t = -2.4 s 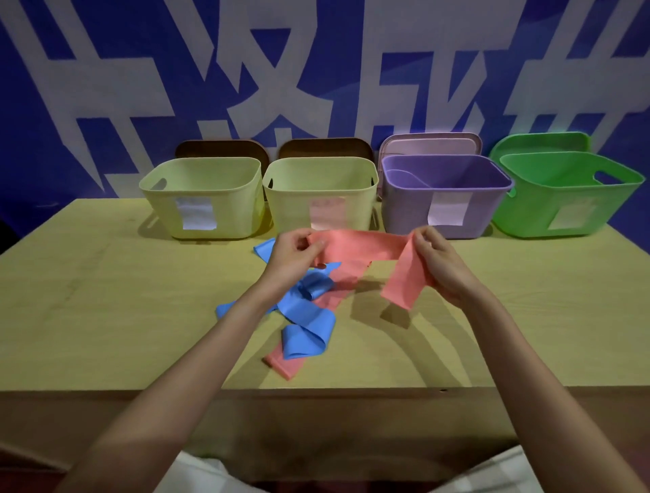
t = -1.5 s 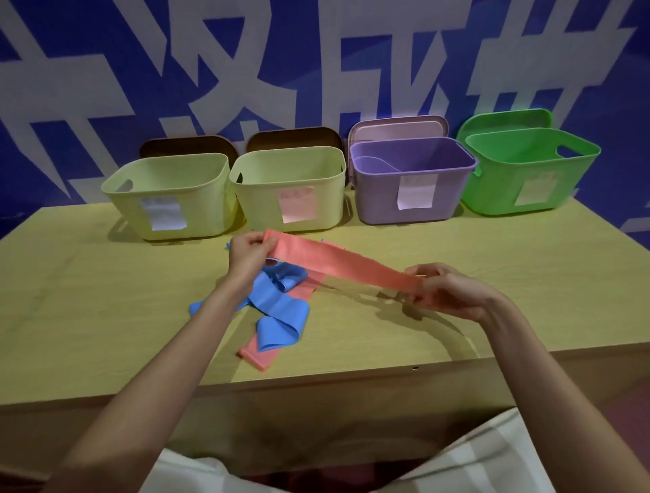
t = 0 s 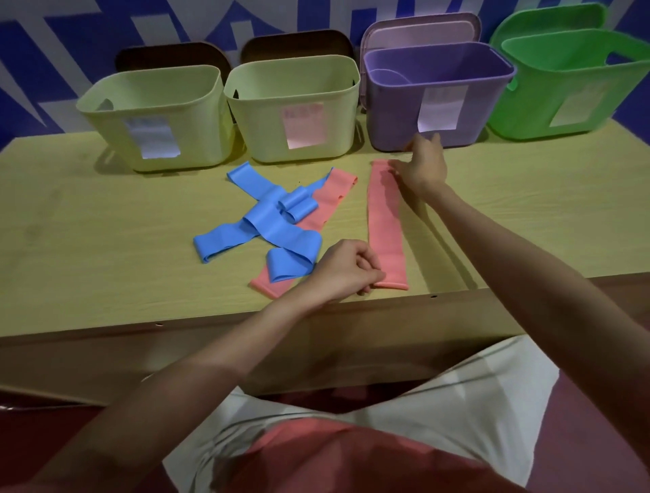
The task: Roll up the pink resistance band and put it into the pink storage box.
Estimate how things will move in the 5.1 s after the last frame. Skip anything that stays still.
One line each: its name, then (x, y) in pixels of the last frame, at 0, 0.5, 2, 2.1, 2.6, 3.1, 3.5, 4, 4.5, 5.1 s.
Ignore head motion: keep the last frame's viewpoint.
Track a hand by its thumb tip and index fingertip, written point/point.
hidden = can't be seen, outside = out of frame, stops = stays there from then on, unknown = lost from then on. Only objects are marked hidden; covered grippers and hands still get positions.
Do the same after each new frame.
pink resistance band: (386, 224) (385, 222) (386, 224) (386, 224) (386, 224) (386, 222) (386, 222) (386, 220) (385, 216) (385, 210)
left hand: (382, 275)/(377, 271) (379, 271)/(377, 272) (377, 280)/(376, 281) (377, 278)/(375, 278) (381, 282)/(376, 281) (380, 272)/(379, 271) (380, 279)/(378, 275) (375, 270)/(374, 269) (369, 257)/(369, 256) (367, 241)/(371, 239)
right hand: (392, 164)/(407, 154) (416, 280)/(401, 272) (397, 281)/(403, 280) (397, 282)/(405, 278) (401, 282)/(404, 277) (398, 275)/(408, 275) (398, 281)/(402, 276) (399, 271)/(402, 270) (392, 267)/(396, 261) (391, 246)/(392, 233)

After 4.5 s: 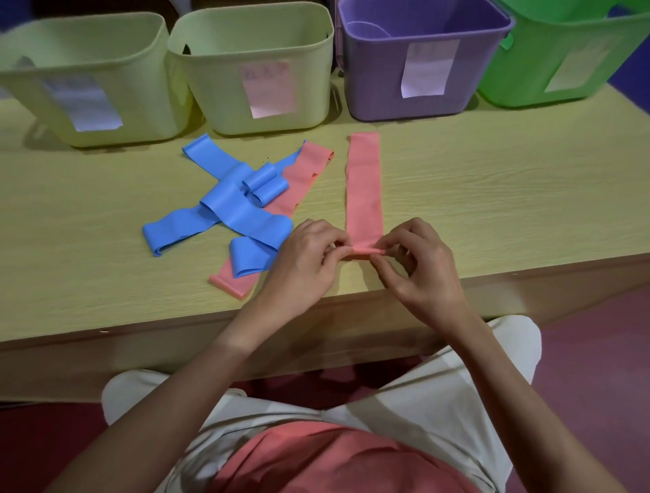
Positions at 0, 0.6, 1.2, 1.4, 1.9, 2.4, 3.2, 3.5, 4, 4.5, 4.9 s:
pink resistance band: (364, 197) (363, 191) (362, 190) (363, 189) (366, 189) (366, 189) (367, 187) stops
left hand: (346, 246)/(347, 244) (343, 228)/(349, 225) (355, 234)/(354, 219) (357, 228)/(355, 218) (352, 221)/(353, 218) (355, 221)/(357, 219) (358, 217)/(354, 212) (349, 211)/(355, 207) (357, 205)/(365, 206) (362, 213)/(361, 200) (354, 205)/(351, 195)
right hand: (372, 256)/(377, 249) (371, 234)/(372, 218) (379, 225)/(375, 224) (381, 224)/(377, 224) (373, 234)/(379, 212) (374, 230)/(375, 219) (378, 218)/(376, 216) (372, 217)/(376, 202) stops

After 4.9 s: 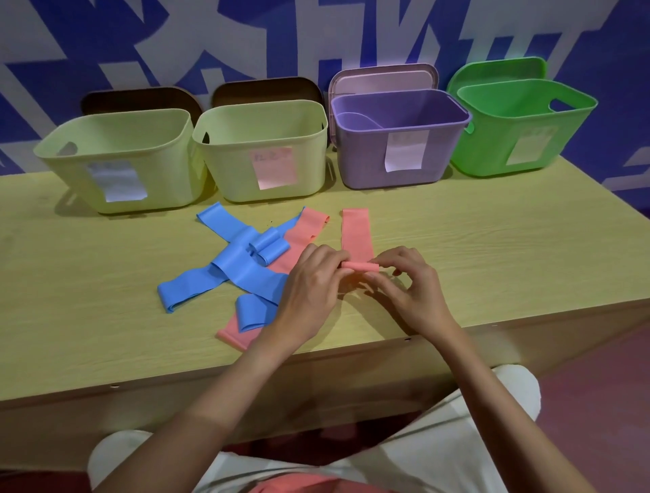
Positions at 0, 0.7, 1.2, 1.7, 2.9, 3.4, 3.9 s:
pink resistance band: (357, 246) (359, 266) (347, 282) (336, 288) (347, 291) (343, 289) (345, 296)
left hand: (347, 265)/(344, 256) (336, 240)/(340, 254) (332, 253)/(334, 249) (308, 254)/(327, 264) (320, 262)/(330, 274) (314, 265)/(311, 297) (325, 273)/(321, 294)
right hand: (366, 273)/(365, 262) (363, 243)/(365, 244) (350, 255)/(354, 261) (331, 266)/(330, 248) (344, 269)/(349, 273) (344, 274)/(342, 250) (343, 274)/(344, 283)

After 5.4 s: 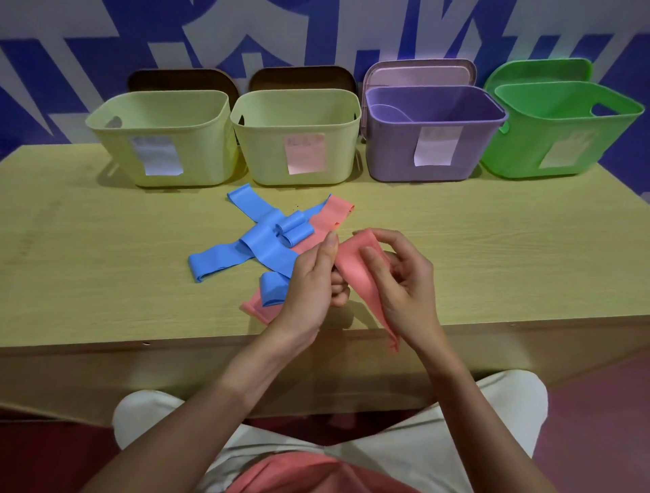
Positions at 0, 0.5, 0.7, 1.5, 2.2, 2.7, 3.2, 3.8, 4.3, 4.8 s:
pink resistance band: (362, 270) (365, 281) (364, 280) (362, 274) (364, 273) (363, 265) (372, 269) (367, 259) (371, 262) (362, 257)
left hand: (334, 231)/(348, 265) (348, 253)/(333, 282) (339, 247)/(335, 281) (344, 250)/(328, 281) (342, 240)/(337, 279) (336, 243)/(326, 277) (351, 251)/(338, 281) (342, 240)/(330, 275) (358, 262)/(341, 281) (345, 251)/(339, 280)
right hand: (363, 249)/(359, 238) (363, 256)/(367, 263) (362, 263)/(358, 246) (356, 258)/(356, 257) (363, 257)/(364, 255) (364, 259)/(362, 226) (369, 256)/(367, 249) (369, 249)/(362, 226) (369, 250)/(364, 243) (366, 253)/(359, 231)

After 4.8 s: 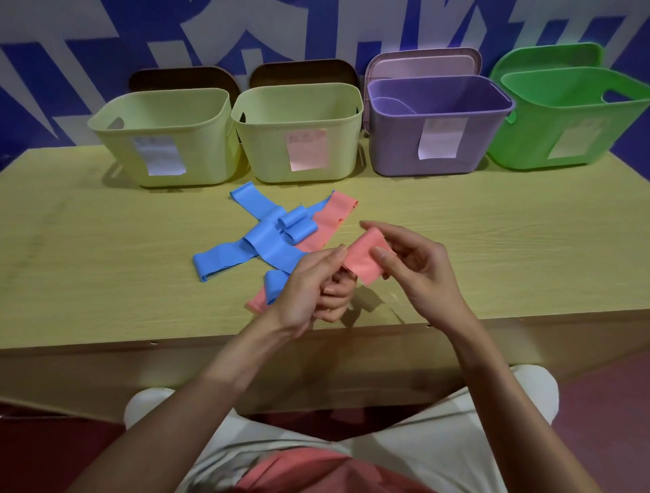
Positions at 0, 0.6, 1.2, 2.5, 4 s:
pink resistance band: (366, 254) (366, 253) (359, 247) (338, 83) (334, 147)
left hand: (348, 248)/(342, 278) (360, 261)/(349, 271) (345, 243)/(347, 272) (339, 84)/(335, 76) (334, 150)/(330, 148)
right hand: (370, 249)/(362, 227) (368, 250)/(365, 241) (370, 245)/(362, 222) (349, 60)/(344, 81) (341, 88)/(343, 82)

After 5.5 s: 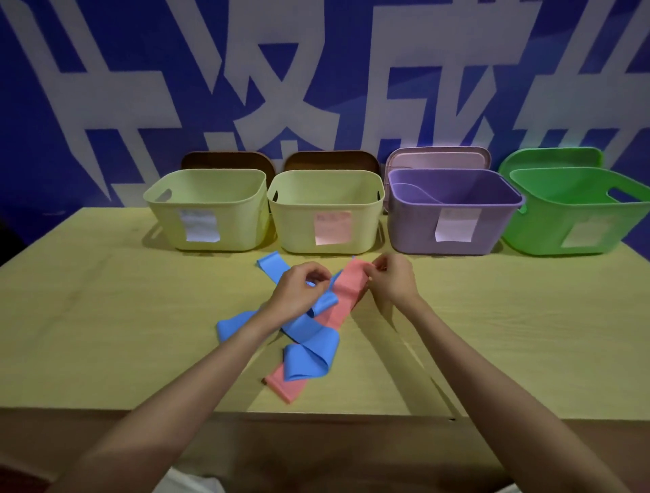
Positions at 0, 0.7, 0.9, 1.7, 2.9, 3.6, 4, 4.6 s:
pink resistance band: (331, 316) (325, 263) (327, 234) (356, 219) (412, 318) (409, 324) stops
bunch of blue resistance bands: (300, 323) (313, 300) (316, 289) (310, 302) stops
left hand: (324, 283)/(329, 279) (318, 252)/(312, 223) (331, 253)/(321, 221) (328, 275)/(330, 266) (385, 378)/(389, 375) (409, 394)/(408, 388) (406, 400)/(407, 392) (398, 402)/(399, 395)
right hand: (366, 266)/(372, 273) (341, 198)/(341, 195) (352, 176)/(352, 174) (401, 163)/(399, 159) (438, 262)/(448, 259) (412, 261)/(423, 259) (429, 278)/(433, 271) (408, 409)/(412, 403)

